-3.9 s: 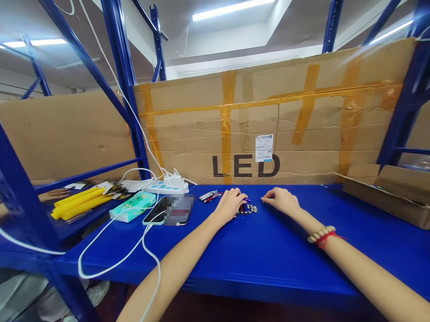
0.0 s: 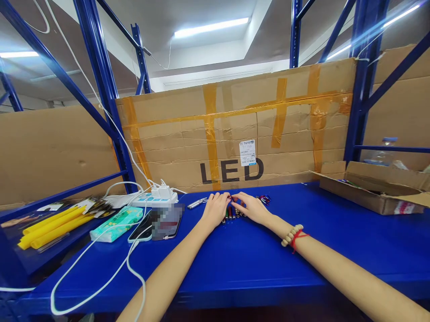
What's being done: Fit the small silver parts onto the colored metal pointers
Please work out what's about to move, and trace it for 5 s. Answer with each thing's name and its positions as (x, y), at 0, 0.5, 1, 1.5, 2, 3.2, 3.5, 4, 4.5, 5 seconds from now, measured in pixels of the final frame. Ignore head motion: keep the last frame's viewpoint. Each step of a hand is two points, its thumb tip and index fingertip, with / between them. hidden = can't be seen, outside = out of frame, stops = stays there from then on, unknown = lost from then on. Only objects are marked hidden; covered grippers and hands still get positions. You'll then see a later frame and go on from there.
left hand: (229, 199)/(229, 198) (228, 199)/(229, 196) (227, 198)/(227, 195) (228, 200)/(225, 201) (227, 201)/(223, 206) (226, 198)/(224, 201) stops

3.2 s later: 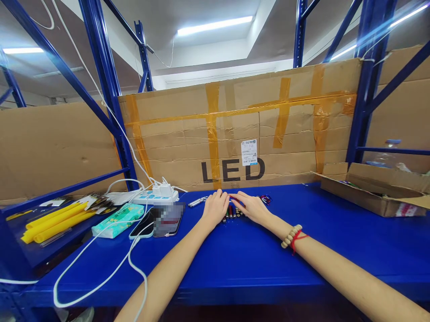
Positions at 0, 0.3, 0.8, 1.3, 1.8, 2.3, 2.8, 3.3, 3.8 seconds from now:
right hand: (233, 200)/(229, 195) (232, 202)/(229, 196) (232, 203)/(228, 194) (232, 202)/(228, 193) (232, 203)/(228, 194) (232, 203)/(228, 194) (232, 206)/(231, 202) (232, 206)/(232, 204) (233, 203)/(235, 207)

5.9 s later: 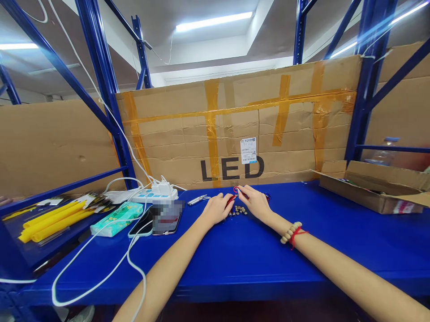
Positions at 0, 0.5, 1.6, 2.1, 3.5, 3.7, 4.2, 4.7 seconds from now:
magenta metal pointer: (236, 190) (239, 189) (259, 191) (259, 192) (266, 196) stops
right hand: (238, 191)/(236, 190) (240, 192)/(239, 192) (262, 194)/(256, 191) (261, 194)/(257, 191) (234, 194)/(233, 197) (235, 194)/(232, 194) (237, 193)/(237, 195) (239, 192)/(239, 195)

